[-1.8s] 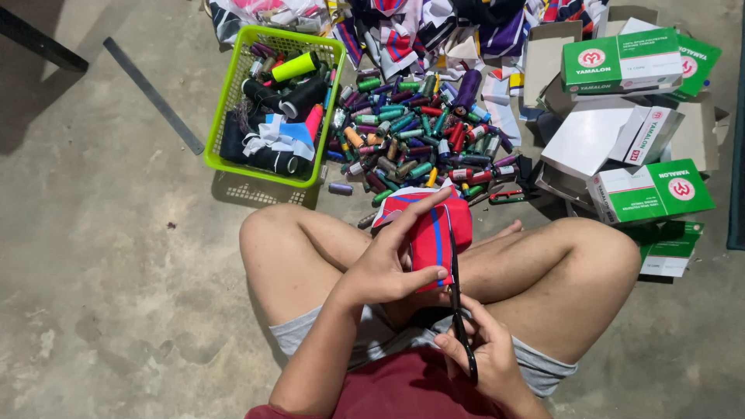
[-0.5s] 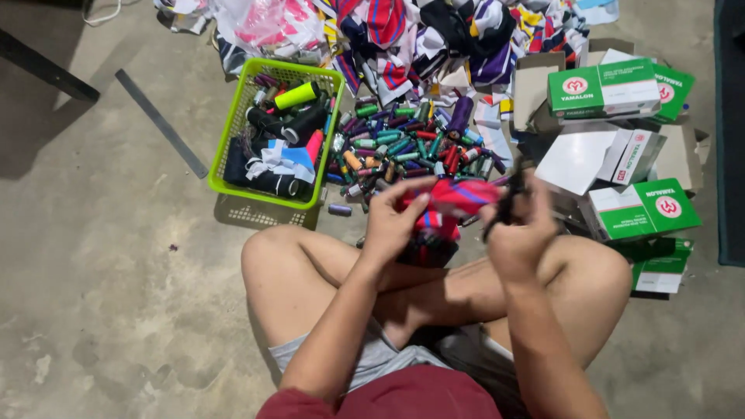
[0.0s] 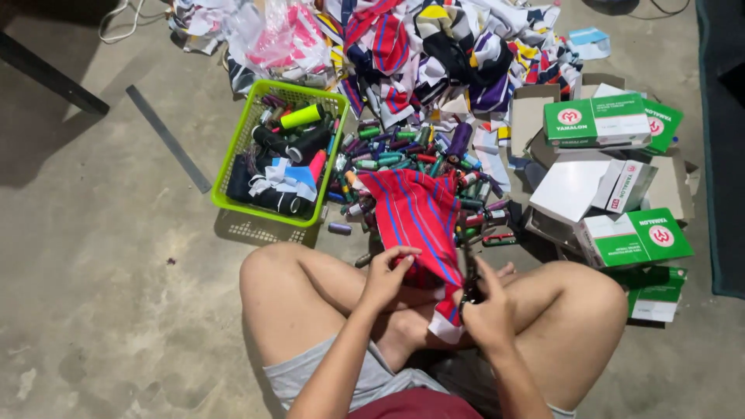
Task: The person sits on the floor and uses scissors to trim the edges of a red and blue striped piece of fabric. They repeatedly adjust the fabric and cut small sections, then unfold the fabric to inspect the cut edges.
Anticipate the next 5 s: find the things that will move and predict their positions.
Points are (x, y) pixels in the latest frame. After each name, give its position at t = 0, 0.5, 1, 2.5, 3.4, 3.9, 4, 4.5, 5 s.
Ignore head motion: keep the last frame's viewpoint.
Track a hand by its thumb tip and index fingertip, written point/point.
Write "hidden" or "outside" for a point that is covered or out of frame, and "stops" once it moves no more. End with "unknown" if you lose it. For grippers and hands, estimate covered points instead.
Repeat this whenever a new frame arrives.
red and blue striped fabric: (419, 230) (420, 231) (419, 236) (441, 279) (441, 281) stops
black scissors: (469, 275) (465, 282) (474, 286) (462, 352) stops
left hand: (412, 257)/(421, 253) (420, 277)/(423, 261) (419, 279)/(419, 240) (448, 311)/(452, 240) (450, 314)/(454, 244) (448, 318)/(454, 246) (448, 319)/(454, 247) (452, 323)/(460, 248) (449, 326)/(457, 251)
right hand: (461, 295)/(475, 256) (457, 309)/(469, 276) (458, 302)/(475, 274) (443, 391)/(452, 335) (438, 383)/(457, 335) stops

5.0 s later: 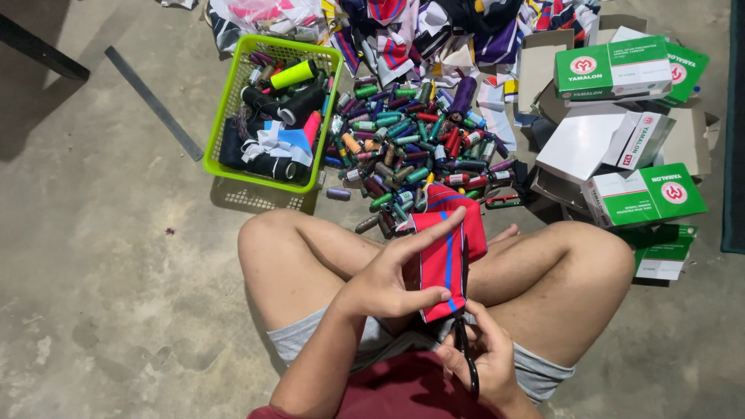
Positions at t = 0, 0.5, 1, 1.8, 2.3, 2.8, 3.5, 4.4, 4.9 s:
red and blue striped fabric: (446, 250) (445, 252) (442, 252) (422, 245) (428, 236) (413, 210) (515, 98) (418, 168) (414, 160)
black scissors: (460, 320) (458, 321) (456, 319) (483, 287) (459, 204) (473, 235) (662, 109) (484, 223) (446, 264)
left hand: (451, 293)/(460, 214) (450, 294)/(460, 215) (446, 288)/(454, 210) (426, 282)/(426, 210) (419, 200)/(424, 201) (390, 240)/(390, 211) (456, 80)/(470, 63) (405, 232)/(412, 208) (412, 223)/(411, 197)
right hand: (438, 350)/(454, 299) (434, 345)/(452, 300) (430, 340)/(444, 297) (447, 317)/(478, 279) (455, 231)/(462, 195) (473, 262)/(479, 225) (601, 135)/(688, 56) (466, 242)/(488, 215) (442, 289)/(438, 269)

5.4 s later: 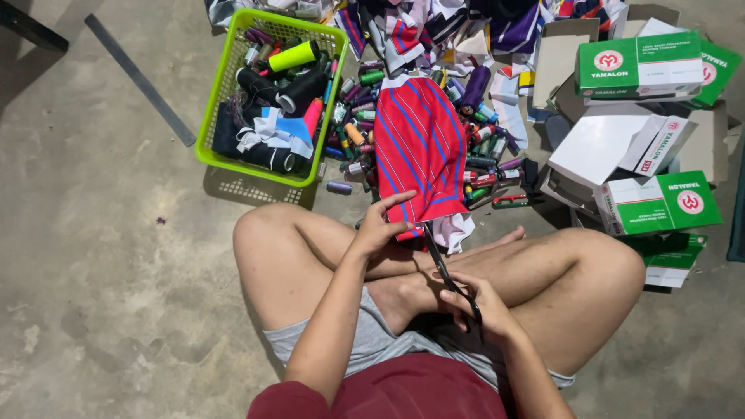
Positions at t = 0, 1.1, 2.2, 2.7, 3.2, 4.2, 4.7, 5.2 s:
red and blue striped fabric: (420, 156) (430, 239) (432, 255) (441, 273) (440, 264) (433, 254) (434, 271) (443, 248)
black scissors: (442, 269) (450, 319) (456, 330) (461, 335) (459, 332) (467, 326) (482, 258) (473, 243)
left hand: (410, 228)/(415, 194) (435, 285)/(438, 208) (445, 291)/(448, 233) (450, 302)/(455, 232) (448, 301)/(449, 224) (434, 271)/(435, 208) (423, 278)/(425, 230) (458, 304)/(465, 321)
right hand: (440, 295)/(430, 274) (439, 368)/(435, 309) (448, 388)/(443, 321) (453, 397)/(445, 320) (442, 382)/(441, 322) (445, 361)/(467, 312) (451, 284)/(473, 253) (454, 245)/(466, 224)

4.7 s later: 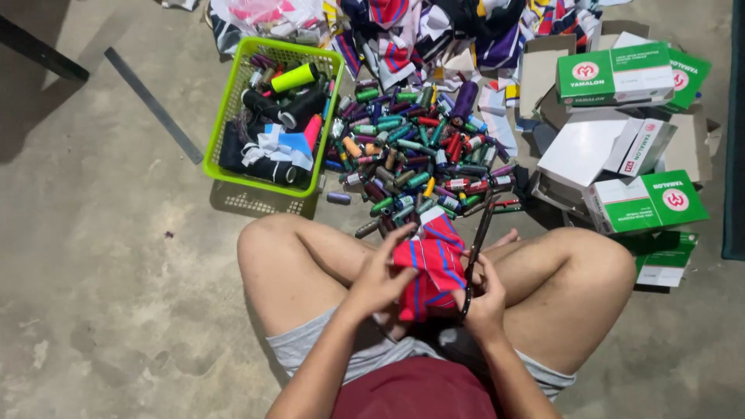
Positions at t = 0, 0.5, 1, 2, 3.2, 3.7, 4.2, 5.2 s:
red and blue striped fabric: (428, 268) (438, 248) (451, 212) (459, 213) (439, 224) (441, 223) (449, 232) (430, 273)
black scissors: (475, 254) (467, 242) (496, 199) (513, 189) (491, 192) (480, 203) (472, 213) (438, 282)
left hand: (417, 273)/(417, 227) (453, 297)/(460, 314) (519, 328)/(503, 306) (491, 305)/(505, 295) (504, 246)/(506, 228) (533, 331)/(553, 303) (430, 230)/(428, 222) (414, 298)/(419, 292)
right hand: (446, 281)/(466, 250) (449, 245)/(460, 225) (482, 206)/(486, 199) (492, 203)/(491, 191) (471, 216)/(481, 201) (462, 217)/(479, 201) (452, 235)/(461, 210) (431, 308)/(437, 272)

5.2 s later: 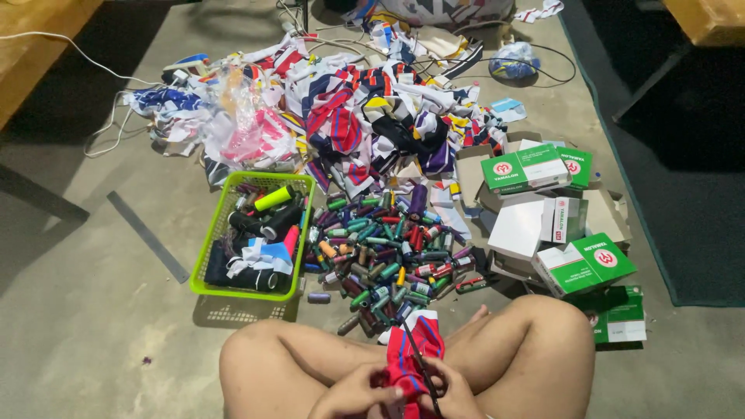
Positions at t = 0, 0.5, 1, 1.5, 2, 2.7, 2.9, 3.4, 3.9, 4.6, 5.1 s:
red and blue striped fabric: (411, 356) (411, 245) (389, 281) (390, 283) (390, 283) (391, 282) (390, 282) (390, 283) (387, 281) (382, 283) (389, 288)
black scissors: (421, 367) (458, 231) (429, 291) (427, 294) (430, 290) (443, 287) (440, 288) (445, 292) (442, 295) (434, 339) (428, 353)
left hand: (397, 382)/(401, 376) (397, 241)/(396, 235) (384, 306)/(378, 302) (383, 302)/(386, 305) (395, 314)/(387, 296) (388, 299)/(386, 305) (384, 297)/(385, 305) (384, 287)/(384, 298) (387, 291)/(385, 300) (399, 294)/(387, 285) (398, 298)/(391, 272)
right hand: (420, 396)/(419, 357) (437, 265)/(451, 217) (429, 317)/(427, 278) (423, 315)/(427, 276) (424, 313)/(430, 275) (436, 310)/(445, 278) (435, 311)/(444, 280) (438, 312)/(447, 282) (433, 315)/(442, 284) (429, 367)/(428, 327) (425, 390)/(421, 348)

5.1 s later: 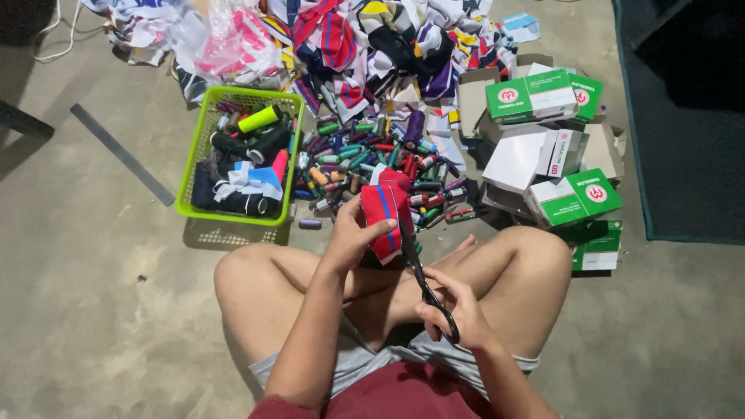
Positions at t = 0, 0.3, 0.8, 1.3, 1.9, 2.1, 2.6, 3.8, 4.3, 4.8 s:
red and blue striped fabric: (384, 212) (388, 216) (396, 225) (399, 224) (400, 232) (401, 231) (401, 237) (390, 235) (409, 260) (396, 263)
black scissors: (419, 275) (419, 274) (418, 278) (419, 275) (418, 282) (418, 281) (420, 281) (425, 289) (441, 247) (426, 264)
left hand: (393, 222)/(386, 197) (398, 231)/(393, 201) (404, 238)/(400, 208) (407, 243)/(403, 211) (407, 254)/(401, 217) (408, 257)/(401, 222) (410, 264)/(403, 230) (398, 254)/(391, 224) (413, 282)/(415, 264) (377, 250)/(378, 257)
right hand: (415, 307)/(413, 270) (414, 302)/(413, 265) (405, 302)/(414, 265) (404, 298)/(413, 262) (402, 303)/(411, 269) (403, 305)/(413, 268) (405, 310)/(417, 271) (415, 320)/(424, 282) (424, 267)/(447, 238) (412, 289)/(424, 255)

